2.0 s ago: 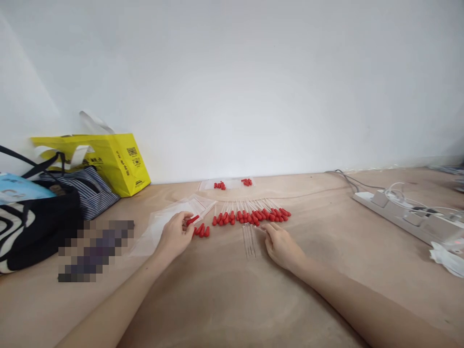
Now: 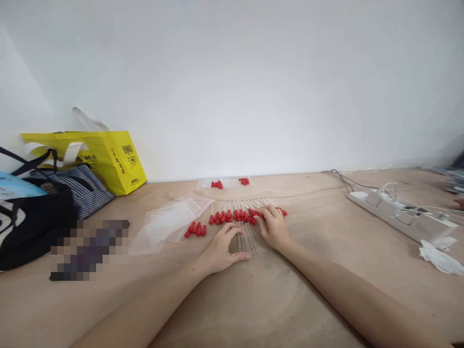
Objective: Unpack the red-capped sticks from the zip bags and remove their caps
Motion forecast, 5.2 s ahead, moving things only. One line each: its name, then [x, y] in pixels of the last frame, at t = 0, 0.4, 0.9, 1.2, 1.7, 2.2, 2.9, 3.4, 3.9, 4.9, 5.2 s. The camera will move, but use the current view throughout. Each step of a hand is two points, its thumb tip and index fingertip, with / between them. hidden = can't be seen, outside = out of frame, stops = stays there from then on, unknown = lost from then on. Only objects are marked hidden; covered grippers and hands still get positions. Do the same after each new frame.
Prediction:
red rubber cap: hidden [258, 227] [254, 225] [253, 224] [237, 238] [238, 242] [237, 246] [213, 231] [181, 222] hidden hidden
clear glass stick: hidden [268, 229] [260, 233] [255, 235] [247, 238] [247, 241] [245, 246] [250, 226] [256, 228] hidden hidden
left hand: [250, 257]/[245, 238] [243, 248]/[240, 235] [233, 238]/[232, 241] [228, 239]/[231, 238] [241, 243]/[243, 230] [239, 244]/[243, 237] [234, 247]/[241, 251] [210, 234]/[216, 226] [184, 220]/[184, 210] [242, 220]/[243, 215] [250, 221]/[254, 220]
right hand: [258, 216]/[254, 213] [263, 235]/[260, 233] [261, 228]/[254, 227] [260, 228]/[252, 221] [252, 236]/[242, 234] [251, 239]/[243, 238] [251, 241]/[244, 246] [259, 228]/[251, 224] [268, 233]/[259, 233] [263, 233]/[255, 228] [267, 227]/[259, 221]

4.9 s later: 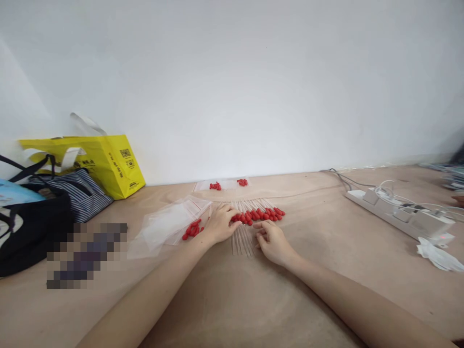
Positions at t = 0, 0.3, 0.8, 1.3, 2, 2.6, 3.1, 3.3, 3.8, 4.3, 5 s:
red rubber cap: hidden hidden [229, 223] [231, 245] [232, 249] [216, 244] [181, 226] [179, 229] [177, 232] hidden hidden
clear glass stick: hidden hidden [241, 216] [244, 243] [242, 249] [243, 236] [253, 229] [252, 234] [252, 240] [252, 246] [252, 246]
left hand: [240, 222]/[241, 217] [248, 222]/[252, 221] [228, 226]/[233, 222] [229, 251]/[235, 243] [224, 248]/[232, 252] [213, 244]/[217, 245] [184, 230]/[179, 229] [183, 231]/[178, 232] [182, 227]/[181, 227] [253, 223]/[256, 216] [241, 219]/[246, 217]
right hand: [261, 234]/[253, 229] [265, 228]/[257, 222] [256, 229]/[252, 216] [249, 241]/[239, 241] [246, 246]/[240, 247] [251, 238]/[246, 234] [266, 236]/[257, 236] [261, 237]/[253, 240] [257, 236]/[248, 236] [276, 218]/[271, 217] [271, 217]/[267, 214]

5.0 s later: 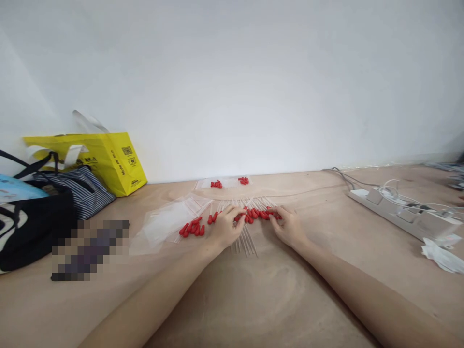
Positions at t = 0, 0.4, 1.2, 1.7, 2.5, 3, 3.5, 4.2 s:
red rubber cap: [239, 217] [229, 243] [233, 244] [222, 243] [183, 219] hidden hidden hidden
clear glass stick: [246, 208] [242, 241] [242, 244] [252, 239] [250, 231] [254, 240] [254, 240] hidden
red rubber cap: hidden hidden hidden hidden hidden hidden [239, 215] [232, 231]
left hand: [242, 217]/[247, 215] [218, 251]/[228, 252] [232, 245]/[234, 247] [221, 241]/[224, 246] [185, 221]/[181, 219] [190, 216]/[190, 216] [244, 219]/[246, 213] [226, 236]/[232, 234]
right hand: [272, 215]/[268, 213] [245, 244]/[237, 232] [245, 242]/[237, 243] [251, 236]/[247, 238] [254, 235]/[247, 236] [262, 226]/[257, 228] [266, 224]/[261, 227] [254, 230]/[250, 215]

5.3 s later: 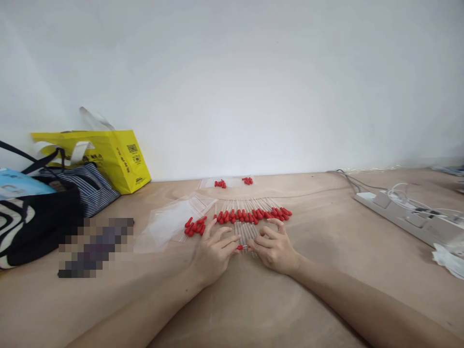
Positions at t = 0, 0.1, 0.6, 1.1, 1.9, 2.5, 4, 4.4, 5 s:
red rubber cap: [239, 247] [239, 247] [214, 224] [196, 221] hidden hidden hidden hidden hidden
clear glass stick: [247, 248] [248, 248] [259, 227] [260, 232] hidden hidden hidden hidden hidden
red rubber cap: hidden hidden hidden hidden [219, 215] [225, 226] [245, 239] stops
clear glass stick: hidden hidden hidden hidden hidden [243, 223] [253, 239] stops
left hand: [238, 246]/[241, 250] [236, 245]/[241, 250] [210, 225]/[216, 222] [204, 220]/[201, 218] [224, 210]/[219, 218] [217, 223]/[216, 228] [236, 237]/[248, 237] [236, 240]/[248, 238] [233, 238]/[241, 240]
right hand: [251, 245]/[248, 247] [251, 245]/[249, 246] [270, 233]/[260, 228] [265, 235]/[259, 239] [270, 228]/[267, 231] [262, 231]/[260, 218] [257, 236]/[248, 239] [256, 238]/[247, 240] [259, 236]/[251, 239]

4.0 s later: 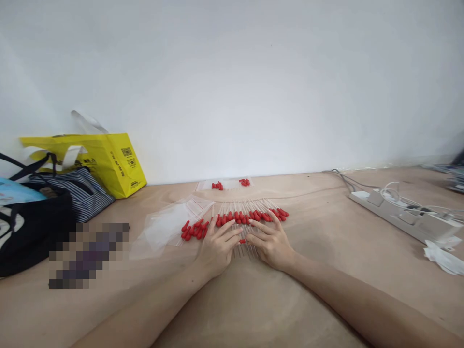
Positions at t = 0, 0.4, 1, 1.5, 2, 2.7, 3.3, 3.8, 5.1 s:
red rubber cap: [242, 242] [241, 242] [240, 243] [216, 222] [197, 217] hidden hidden hidden hidden
clear glass stick: [250, 242] [249, 242] [248, 242] [266, 227] [259, 231] hidden hidden hidden hidden
red rubber cap: hidden hidden hidden hidden hidden hidden [224, 226] [235, 236] [239, 244]
clear glass stick: hidden hidden hidden hidden hidden hidden [239, 221] [245, 235] [247, 246]
left hand: [234, 240]/[245, 239] [234, 243]/[246, 241] [231, 241]/[239, 243] [213, 226]/[218, 219] [199, 220]/[193, 218] [216, 213]/[209, 213] [228, 224]/[228, 228] [241, 237]/[240, 234] [238, 244]/[241, 247]
right hand: [255, 239]/[245, 241] [253, 240]/[244, 243] [256, 238]/[248, 241] [272, 231]/[263, 228] [263, 233]/[262, 239] [265, 227]/[264, 236] [265, 231]/[260, 224] [250, 236]/[241, 234] [252, 243]/[249, 246]

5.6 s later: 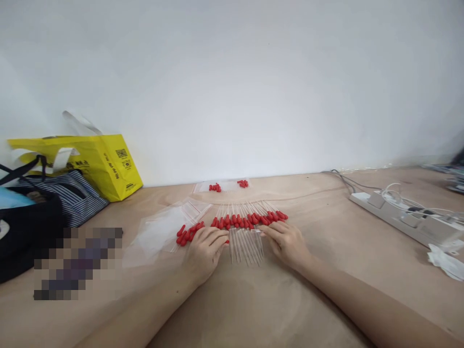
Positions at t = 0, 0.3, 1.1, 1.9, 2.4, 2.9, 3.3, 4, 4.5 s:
red rubber cap: [226, 243] [206, 218] [181, 224] hidden hidden hidden hidden hidden hidden
red-capped glass stick: hidden hidden hidden hidden hidden [232, 235] [241, 242] [242, 243] [243, 247]
left hand: [225, 242]/[229, 243] [205, 222]/[210, 215] [190, 221]/[185, 221] [242, 222]/[242, 217] [241, 216]/[242, 217] [221, 240]/[231, 236] [228, 247]/[239, 242] [236, 243]/[244, 237] [232, 247]/[241, 249]
right hand: [265, 233]/[259, 232] [276, 235]/[265, 233] [262, 239]/[258, 243] [267, 231]/[264, 236] [265, 233]/[262, 237] [256, 240]/[248, 229] [251, 241]/[243, 238] [248, 243]/[242, 238] [250, 244]/[249, 248]

